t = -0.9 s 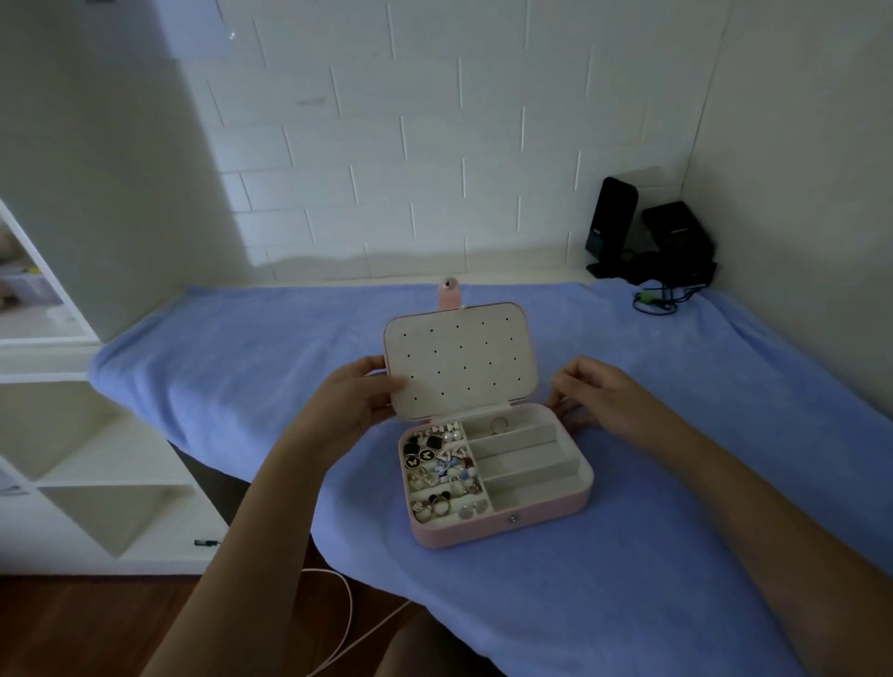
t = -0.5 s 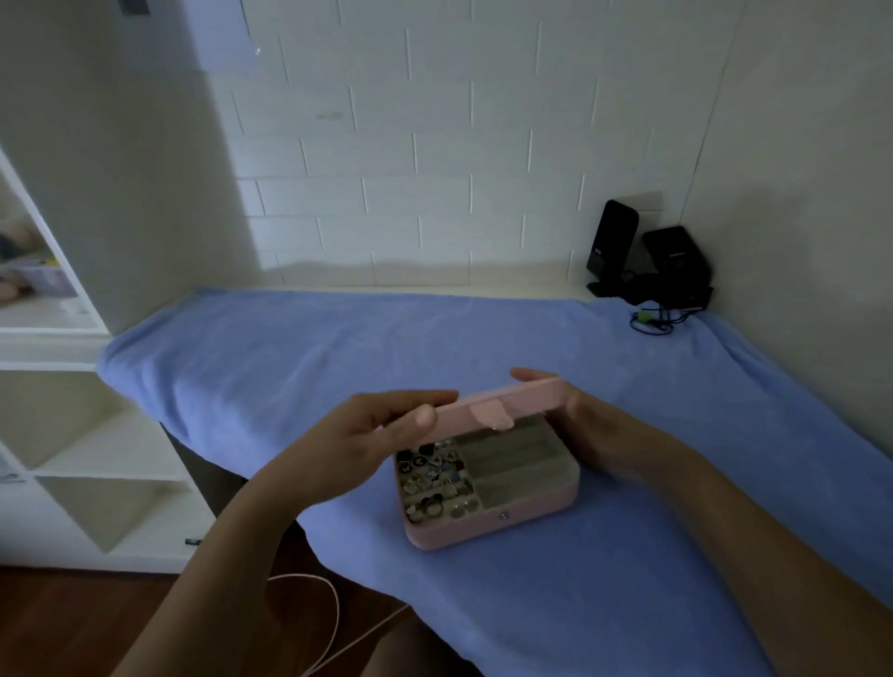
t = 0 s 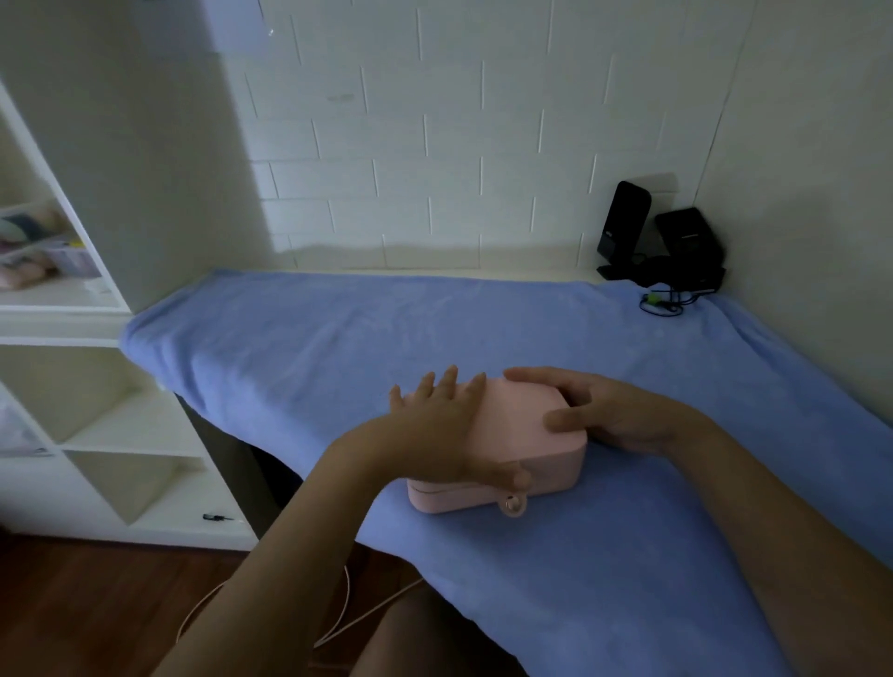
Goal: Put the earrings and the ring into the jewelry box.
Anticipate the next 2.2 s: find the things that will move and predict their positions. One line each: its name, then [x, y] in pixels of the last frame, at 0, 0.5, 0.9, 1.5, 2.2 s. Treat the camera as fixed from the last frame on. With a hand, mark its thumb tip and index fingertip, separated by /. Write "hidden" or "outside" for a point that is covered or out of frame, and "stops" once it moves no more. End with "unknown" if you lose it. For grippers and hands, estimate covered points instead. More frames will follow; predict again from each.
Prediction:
pink jewelry box: [495, 444] [496, 445] [495, 445] [496, 444] [475, 312]
left hand: [520, 485]/[485, 369] [516, 510]/[492, 369] [518, 509]/[493, 370] [516, 506]/[494, 374] [487, 340]/[483, 267]
right hand: [538, 424]/[506, 377] [540, 429]/[506, 373] [535, 431]/[505, 372] [537, 432]/[503, 376] [575, 364]/[593, 336]

